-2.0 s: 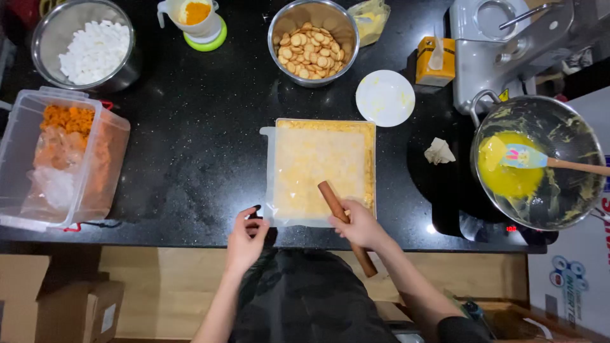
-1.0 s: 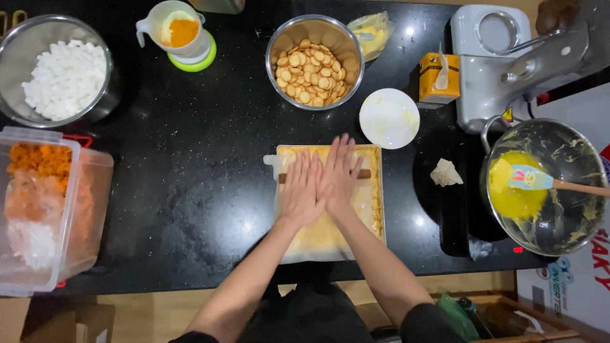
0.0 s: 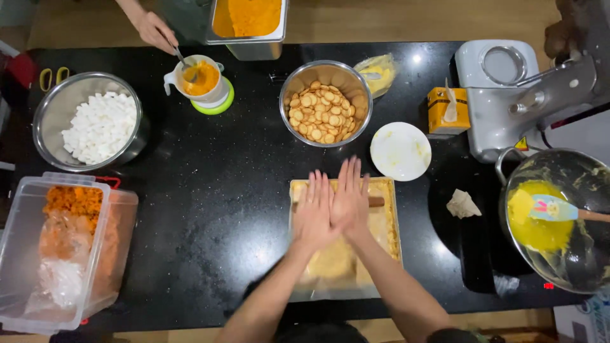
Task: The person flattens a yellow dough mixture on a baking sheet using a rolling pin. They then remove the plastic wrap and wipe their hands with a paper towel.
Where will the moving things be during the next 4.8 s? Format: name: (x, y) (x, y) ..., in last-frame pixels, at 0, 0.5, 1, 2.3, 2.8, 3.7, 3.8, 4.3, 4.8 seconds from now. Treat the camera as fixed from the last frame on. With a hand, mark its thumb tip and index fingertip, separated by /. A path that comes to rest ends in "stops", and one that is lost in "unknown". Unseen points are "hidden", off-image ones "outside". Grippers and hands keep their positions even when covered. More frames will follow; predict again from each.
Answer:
wooden rolling pin: (338, 204) (342, 248) (381, 301) (400, 316) (418, 258) (407, 261) (434, 239) (393, 294) (386, 318)
translucent plastic sheet: (338, 243) (338, 243) (336, 240) (341, 208) (327, 235) (342, 223) (355, 211) (351, 230) (349, 252)
square tray of yellow dough: (344, 234) (344, 234) (344, 234) (346, 232) (350, 247) (358, 250) stops
left hand: (343, 225)/(325, 176) (291, 287)/(271, 271) (300, 267)/(298, 272) (302, 187)/(289, 177) (281, 254)/(257, 243) (331, 237)/(320, 223) (337, 211)/(327, 196) (316, 281)/(306, 264) (311, 302)/(301, 286)
right hand: (328, 185)/(345, 160) (339, 255)/(338, 245) (363, 308)/(368, 295) (389, 306)/(388, 295) (407, 254)/(411, 258) (395, 259)/(395, 263) (412, 231)/(420, 231) (381, 294)/(383, 285) (376, 321)/(373, 310)

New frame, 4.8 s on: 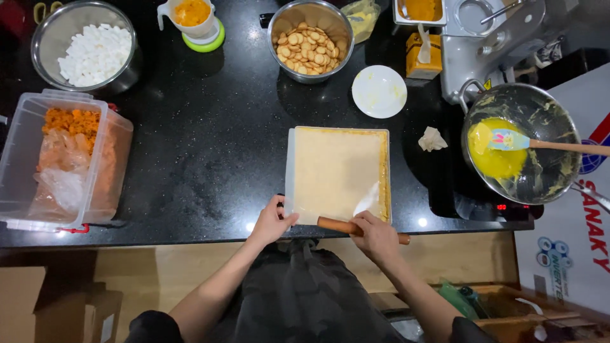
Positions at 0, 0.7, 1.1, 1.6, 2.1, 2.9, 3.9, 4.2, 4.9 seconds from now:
wooden rolling pin: (363, 231) (335, 167) (338, 165) (336, 160) (342, 164) (336, 145) (337, 164) (337, 166) (339, 187)
left hand: (297, 216)/(289, 205) (292, 187)/(290, 188) (293, 186)/(291, 186) (293, 186)/(290, 187) (291, 170)/(290, 176) (291, 141)/(290, 147) (293, 137)/(294, 144) (286, 167)/(284, 172) (289, 187)/(291, 198)
right hand: (354, 234)/(352, 225) (315, 173)/(314, 155) (310, 159)/(320, 138) (310, 153)/(325, 128) (310, 157)/(320, 159) (308, 123)/(323, 108) (302, 172)/(311, 148) (307, 139)/(321, 117) (300, 182)/(306, 158)

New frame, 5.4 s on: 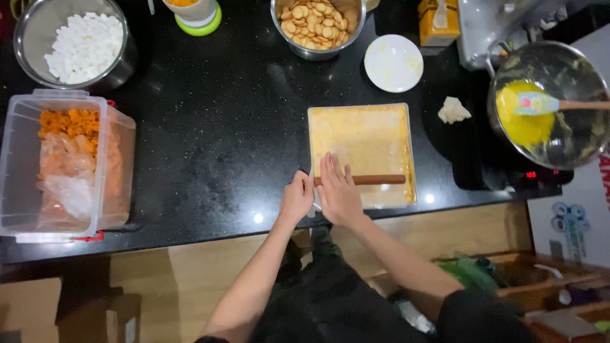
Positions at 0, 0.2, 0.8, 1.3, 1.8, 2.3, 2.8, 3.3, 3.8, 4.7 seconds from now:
wooden rolling pin: (359, 180) (358, 180) (359, 186) (362, 204) (363, 208) (364, 193) (411, 209) (411, 228) (395, 236) (411, 205)
left hand: (310, 176)/(309, 186) (309, 189)/(309, 198) (309, 196)/(313, 206) (313, 195)/(313, 206) (314, 197)/(314, 205) (322, 207)/(313, 215) (347, 149)/(341, 149) (307, 213)/(297, 206) (329, 211)/(325, 203) (336, 220)/(330, 213)
right hand: (319, 187)/(320, 159) (321, 165)/(324, 145) (318, 173)/(324, 141) (320, 208)/(321, 180) (320, 208)/(321, 180) (341, 202)/(344, 187) (376, 208)/(391, 191) (390, 218)/(388, 209) (389, 216)/(394, 220) (400, 186)/(396, 196)

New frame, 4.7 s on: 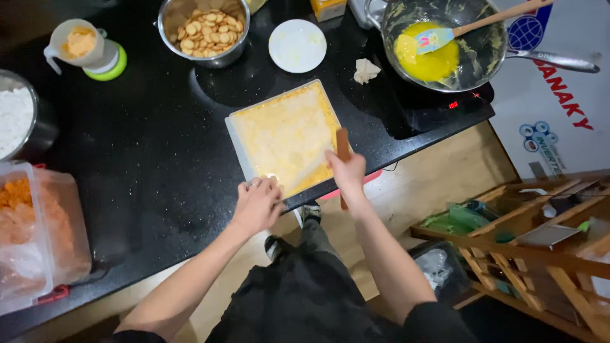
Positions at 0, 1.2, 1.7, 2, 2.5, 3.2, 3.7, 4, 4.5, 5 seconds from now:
wooden rolling pin: (344, 169) (361, 191) (362, 185) (331, 126) (342, 37) (354, 136) (353, 146) (353, 145) stops
translucent plastic sheet: (281, 143) (286, 147) (288, 144) (272, 134) (254, 58) (273, 121) (279, 131) (280, 131) (280, 129) (274, 125)
left hand: (283, 206)/(275, 202) (323, 183)/(294, 165) (327, 179)/(299, 164) (273, 188)/(271, 187) (195, 61)/(195, 62) (274, 170)/(260, 152) (254, 134)/(239, 120) (252, 131)/(241, 119) (284, 139)/(262, 118) (280, 130)/(253, 118)
right hand: (327, 155)/(329, 165) (343, 175)/(350, 178) (342, 170)/(349, 178) (308, 121)/(315, 124) (310, 0)/(321, 9) (332, 132)/(340, 135) (330, 143)/(336, 142) stops

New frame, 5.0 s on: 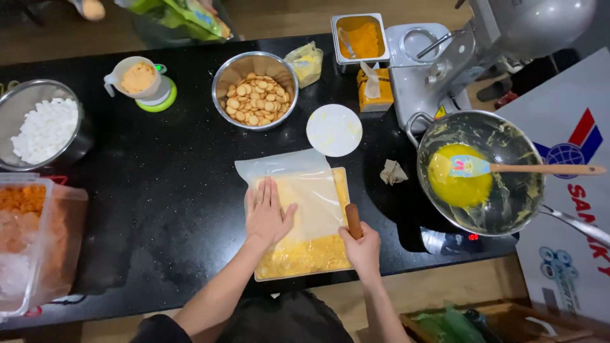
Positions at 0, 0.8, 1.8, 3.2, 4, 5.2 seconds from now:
wooden rolling pin: (359, 240) (351, 218) (360, 230) (363, 233) (363, 234) (375, 288)
translucent plastic sheet: (292, 198) (288, 198) (293, 192) (299, 192) (298, 196) (310, 221)
left hand: (296, 206)/(274, 184) (290, 203)/(283, 180) (328, 214)/(323, 183) (324, 248)/(324, 202) (333, 266)/(342, 219) (325, 281)/(331, 235)
right hand: (342, 233)/(346, 236) (331, 214)/(337, 218) (346, 221)/(351, 225) (350, 224)/(353, 225) (349, 224)/(351, 228) (359, 265)/(362, 268)

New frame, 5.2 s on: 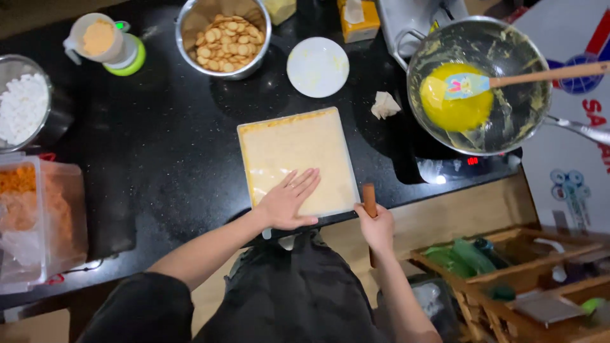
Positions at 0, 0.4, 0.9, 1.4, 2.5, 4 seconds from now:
left hand: (318, 222)/(321, 178) (332, 224)/(336, 180) (331, 219)/(335, 172) (348, 199)/(341, 160) (351, 222)/(345, 191) (360, 192)/(346, 167)

